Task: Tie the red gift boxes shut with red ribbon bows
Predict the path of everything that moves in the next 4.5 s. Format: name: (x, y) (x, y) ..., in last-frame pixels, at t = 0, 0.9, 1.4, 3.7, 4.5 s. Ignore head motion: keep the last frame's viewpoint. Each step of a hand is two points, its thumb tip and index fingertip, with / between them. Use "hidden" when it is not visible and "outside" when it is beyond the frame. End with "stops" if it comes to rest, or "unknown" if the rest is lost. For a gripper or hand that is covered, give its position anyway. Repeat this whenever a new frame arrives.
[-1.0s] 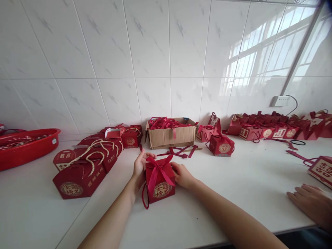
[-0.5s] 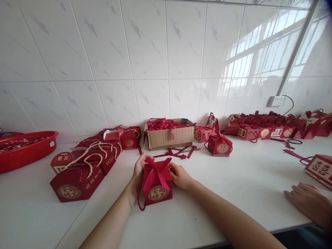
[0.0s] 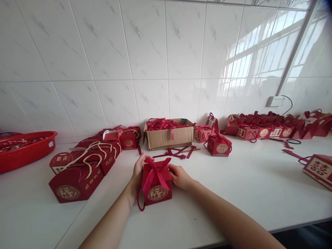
red gift box with bow and red cord handle: (157, 183) (152, 181) (208, 141) (216, 141) (216, 141)
red gift box with gold rope handle: (76, 182) (76, 182) (76, 182) hidden (153, 162)
left hand: (147, 152)/(151, 160) (140, 152)/(142, 158) (140, 153)/(143, 158) unknown
right hand: (168, 173)/(164, 174) (165, 197)/(159, 166) (200, 146)/(220, 144) (260, 172)/(268, 187) (181, 164)/(177, 154)

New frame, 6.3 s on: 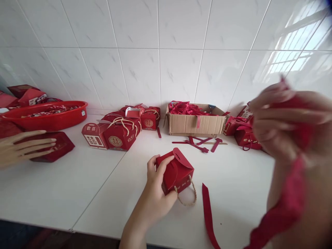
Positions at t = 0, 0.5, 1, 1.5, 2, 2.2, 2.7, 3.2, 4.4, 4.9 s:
red gift box with gold rope handle: (176, 172) (178, 181) (180, 183) (181, 184) (181, 186) (181, 187) (180, 190) (184, 190) stops
red satin ribbon: (211, 150) (224, 196) (222, 201) (219, 202) (218, 203) (217, 204) (217, 206) (224, 205) (221, 205) (221, 207)
red gift box with round gold emblem: (53, 147) (53, 147) (53, 147) (53, 147) (53, 147) (53, 147) (108, 152) (149, 154) (144, 139) (152, 139)
red box with double-happiness label: (94, 136) (94, 136) (94, 136) (94, 136) (94, 136) (94, 136) (94, 136) (94, 136) (94, 136) (107, 141)
left hand: (172, 188)/(174, 158) (180, 178)/(177, 169) (178, 176)/(178, 165) (175, 174)/(178, 172) (175, 174)/(177, 174) (173, 171)/(175, 172) (126, 158)/(102, 146) (144, 156)/(135, 144) (145, 138)/(136, 127) (108, 139)/(100, 131)

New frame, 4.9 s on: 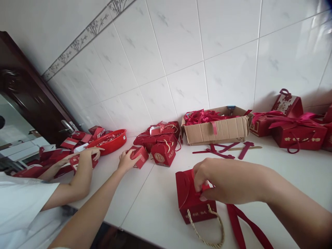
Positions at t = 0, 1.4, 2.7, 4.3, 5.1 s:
red satin ribbon: (236, 218) (242, 222) (234, 213) hidden (229, 228)
red box with double-happiness label: (138, 156) (203, 148) stops
small red gift box with gold emblem: hidden (168, 140) (180, 147) stops
red gift box with gold emblem and rope: hidden (154, 143) (157, 143) (166, 143) (166, 143)
left hand: (140, 155)/(134, 149) (172, 146)/(166, 133) (158, 145)/(153, 140) (155, 146)/(149, 139) (188, 193)/(179, 189)
right hand: (208, 195)/(202, 201) (216, 200)/(210, 210) (217, 199)/(206, 206) (209, 195)/(207, 201) (201, 176)/(202, 186)

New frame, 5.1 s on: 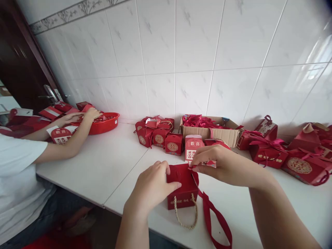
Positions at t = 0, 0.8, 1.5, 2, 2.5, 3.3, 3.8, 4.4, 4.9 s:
red gift box with gold rope handle: (182, 185) (177, 182) (176, 186) (175, 185) (185, 184) stops
red satin ribbon: (210, 207) (217, 151) (193, 187) (195, 190) (194, 174) (197, 168) (197, 168) (200, 157) (195, 142)
left hand: (178, 182)/(170, 177) (171, 171)/(170, 172) (168, 174)/(169, 165) (168, 168)/(168, 176) (131, 156)/(114, 145) (170, 163)/(159, 176) (159, 156)/(157, 165) (153, 148)/(161, 154) (182, 137)/(179, 129)
right hand: (196, 169)/(194, 176) (265, 109)/(264, 104) (171, 167)/(169, 175) (170, 170)/(168, 174) (201, 172)/(199, 170) (202, 170)/(222, 167) (222, 167)/(235, 172) (219, 125)/(211, 135) (213, 126)/(207, 120)

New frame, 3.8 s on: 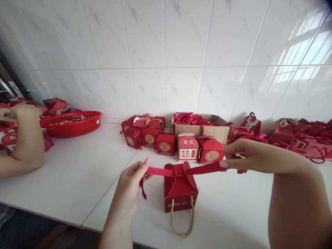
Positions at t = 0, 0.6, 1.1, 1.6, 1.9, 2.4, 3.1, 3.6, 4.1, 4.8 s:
red satin ribbon: (195, 170) (201, 159) (194, 142) (204, 153) (213, 154) (211, 158) (206, 173) (206, 172) (207, 174) (200, 150)
left hand: (151, 160)/(149, 171) (144, 152)/(153, 158) (179, 137)/(174, 128) (176, 138)/(167, 118) (186, 151)/(168, 117) (176, 149)/(161, 114) (163, 153)/(152, 116) (164, 151)/(152, 114) (166, 151)/(155, 116) (194, 144)/(182, 134)
right hand: (221, 167)/(233, 171) (221, 121)/(212, 133) (213, 123)/(207, 117) (228, 121)/(227, 106) (232, 122)/(234, 108) (243, 118)/(242, 102) (246, 123)/(245, 109) (251, 121)/(250, 105) (249, 121)/(250, 105) (193, 150)/(184, 143)

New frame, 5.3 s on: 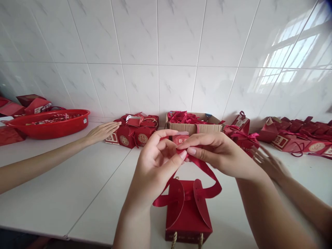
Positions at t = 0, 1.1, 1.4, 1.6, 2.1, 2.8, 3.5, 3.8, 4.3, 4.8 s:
red gift box with gold rope handle: (187, 212) (187, 212) (187, 212) (187, 212) (187, 212) (184, 214) (182, 230) (191, 220) (191, 222) (186, 232)
red satin ribbon: (193, 160) (185, 160) (178, 159) (189, 173) (188, 198) (186, 198) (180, 209) (188, 196) (190, 199) (188, 205)
left hand: (188, 149)/(180, 134) (173, 156)/(177, 137) (168, 157)/(173, 136) (137, 160)/(139, 140) (143, 190)/(144, 183) (182, 194)/(170, 185) (164, 224)/(162, 224) (185, 198)/(188, 194) (185, 213)/(194, 202) (184, 210)/(192, 222)
right hand: (190, 152)/(176, 148) (196, 158)/(181, 162) (208, 164)/(192, 164) (246, 183)/(231, 180) (258, 210)/(246, 191) (196, 192)/(209, 200) (209, 199)/(208, 214) (188, 201)/(194, 211) (196, 207)/(199, 213) (196, 218)/(201, 222)

